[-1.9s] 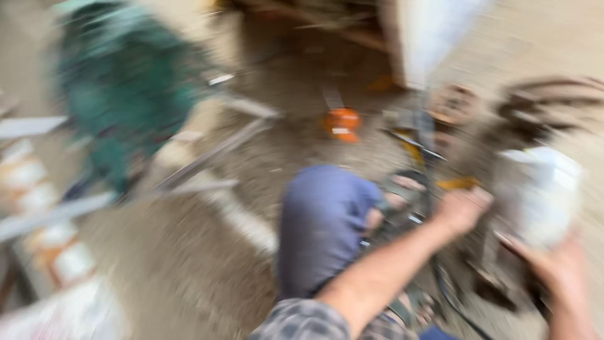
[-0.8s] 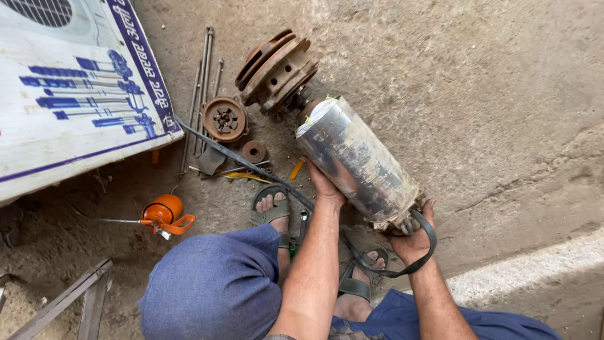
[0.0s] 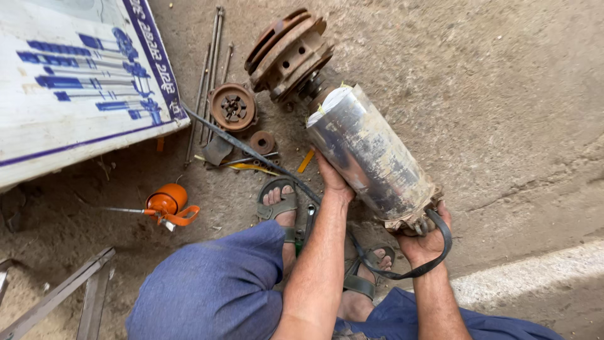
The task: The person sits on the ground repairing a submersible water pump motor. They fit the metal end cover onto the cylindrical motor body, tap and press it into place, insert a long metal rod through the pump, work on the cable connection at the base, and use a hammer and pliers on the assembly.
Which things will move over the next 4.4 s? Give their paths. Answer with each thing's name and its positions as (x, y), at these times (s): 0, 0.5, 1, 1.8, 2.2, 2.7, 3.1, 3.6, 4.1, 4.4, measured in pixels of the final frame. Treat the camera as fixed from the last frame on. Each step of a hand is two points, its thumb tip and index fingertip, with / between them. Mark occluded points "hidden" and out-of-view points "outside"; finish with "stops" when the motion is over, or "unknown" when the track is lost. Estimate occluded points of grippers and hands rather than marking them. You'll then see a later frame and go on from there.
steel cylindrical motor body with cable: (372, 158) (360, 149) (354, 143) (355, 137) (358, 146) (362, 150) (364, 150) (360, 151) (361, 144) (361, 145)
rusty end cover with impeller and rotor: (289, 55) (283, 50) (283, 46) (288, 40) (282, 47) (295, 56) (290, 61) stops
left hand: (312, 149)/(336, 136) (301, 143)/(321, 131) (299, 135)/(322, 123) outside (303, 9)/(273, 0) (311, 29)/(302, 12) (309, 46)/(304, 21) (306, 47)/(304, 20) (307, 43)/(305, 18) (296, 15)/(280, 11)
right hand: (443, 203)/(415, 187) (431, 201)/(406, 183) (423, 190)/(397, 174) (425, 181)/(399, 169) (421, 188)/(398, 178) (428, 194)/(403, 182) (431, 197)/(406, 185) (427, 201)/(403, 189) (431, 197)/(407, 184) (430, 191)/(407, 179)

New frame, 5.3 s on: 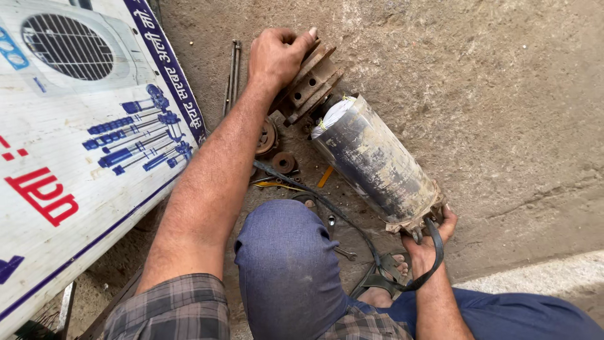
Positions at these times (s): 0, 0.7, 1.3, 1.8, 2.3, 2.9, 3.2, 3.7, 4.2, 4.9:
steel cylindrical motor body with cable: (377, 165) (378, 162) (380, 163) (380, 163) (380, 163) (380, 163) (380, 163) (382, 168) (393, 177) (398, 175)
rusty end cover with impeller and rotor: (307, 82) (307, 81) (311, 83) (299, 80) (278, 66) (253, 22) (260, 19) (263, 19) (264, 13) (248, 26)
left hand: (313, 34)/(302, 44) (297, 50)/(297, 55) (299, 57)/(298, 51) (280, 53)/(283, 52) (252, 41)/(247, 59) (237, 20)/(230, 39) (235, 34)/(225, 49) (238, 29)/(229, 38) (248, 18)/(237, 23) (241, 15)/(237, 15)
right hand: (448, 207)/(428, 194) (452, 204)/(430, 188) (480, 192)/(483, 190) (520, 159)/(515, 149) (503, 191)/(490, 186) (424, 203)/(421, 197) (402, 202)/(402, 196) (381, 201)/(377, 188) (401, 196)/(395, 176) (446, 206)/(430, 191)

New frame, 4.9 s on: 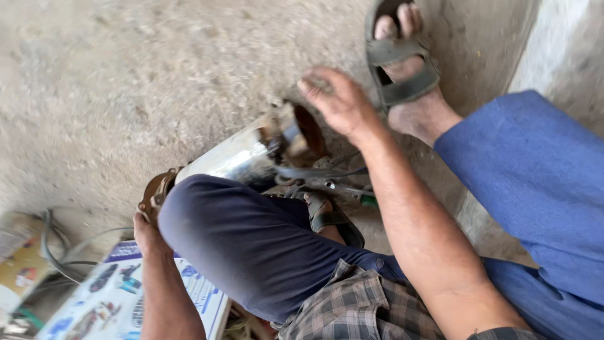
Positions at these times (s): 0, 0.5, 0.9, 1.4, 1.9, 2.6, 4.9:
steel cylindrical motor body with cable: (241, 156) (231, 167) (240, 154) (239, 165) (235, 233) (312, 252) hidden
rusty end cover with impeller and rotor: (159, 195) (191, 189) (187, 186) (171, 218) (169, 244) (201, 257) hidden
left hand: (147, 206)/(153, 200) (160, 190)/(171, 185) (151, 186)/(163, 183) (136, 218)/(140, 213) (144, 247)/(123, 253) (152, 279)/(124, 295) unknown
right hand: (305, 87)/(306, 77) (203, 165)/(211, 142) (219, 153)/(226, 126) (224, 143)/(232, 119) (92, 216)/(113, 202) (83, 298)/(137, 234) unknown

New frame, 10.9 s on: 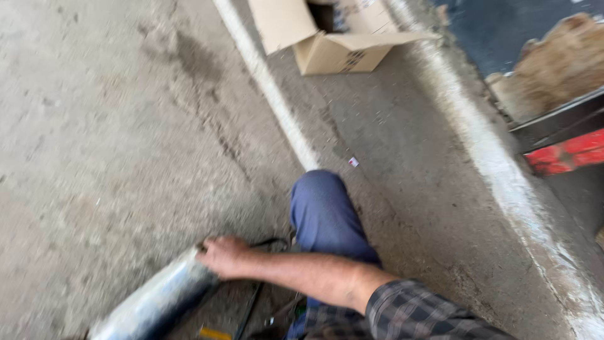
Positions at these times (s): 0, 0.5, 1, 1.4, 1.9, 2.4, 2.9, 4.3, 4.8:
steel cylindrical motor body with cable: (156, 300) (169, 295) (174, 291) (166, 294) (173, 282) (168, 288) (170, 288) (172, 285) (174, 283)
right hand: (212, 269)/(203, 254) (218, 229)/(220, 228) (214, 225)/(218, 220) (208, 264)/(197, 244) (219, 251)/(207, 230) (214, 250)/(207, 235) (207, 244)/(204, 234) (209, 242)/(208, 231) (213, 238)/(211, 229)

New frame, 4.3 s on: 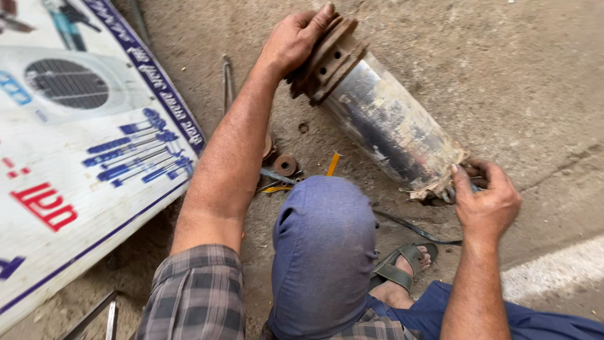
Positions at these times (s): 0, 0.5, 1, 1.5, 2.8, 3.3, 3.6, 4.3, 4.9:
steel cylindrical motor body with cable: (394, 127) (395, 127) (395, 128) (392, 126) (427, 140) stops
bunch of long metal rods: (227, 90) (231, 110) (244, 99) (260, 97) (599, 62) (518, 115) (519, 116) (530, 94) (489, 125)
single long metal rod: hidden hidden hidden hidden (485, 102) (493, 146) (567, 247) (528, 210) (512, 208)
left hand: (322, 12)/(317, 17) (240, 106)/(223, 99) (257, 104)/(237, 90) (254, 106)/(254, 94) outside (487, 96)/(494, 73) (486, 70)/(496, 48) (508, 105)/(493, 112) (453, 137)/(457, 132)
right hand: (457, 169)/(473, 167) (459, 171)/(473, 168) (454, 168)/(470, 165) (451, 166)/(468, 161) (492, 180)/(514, 146) (493, 179)/(501, 165) outside (533, 205)/(527, 206) (509, 201)/(503, 200)

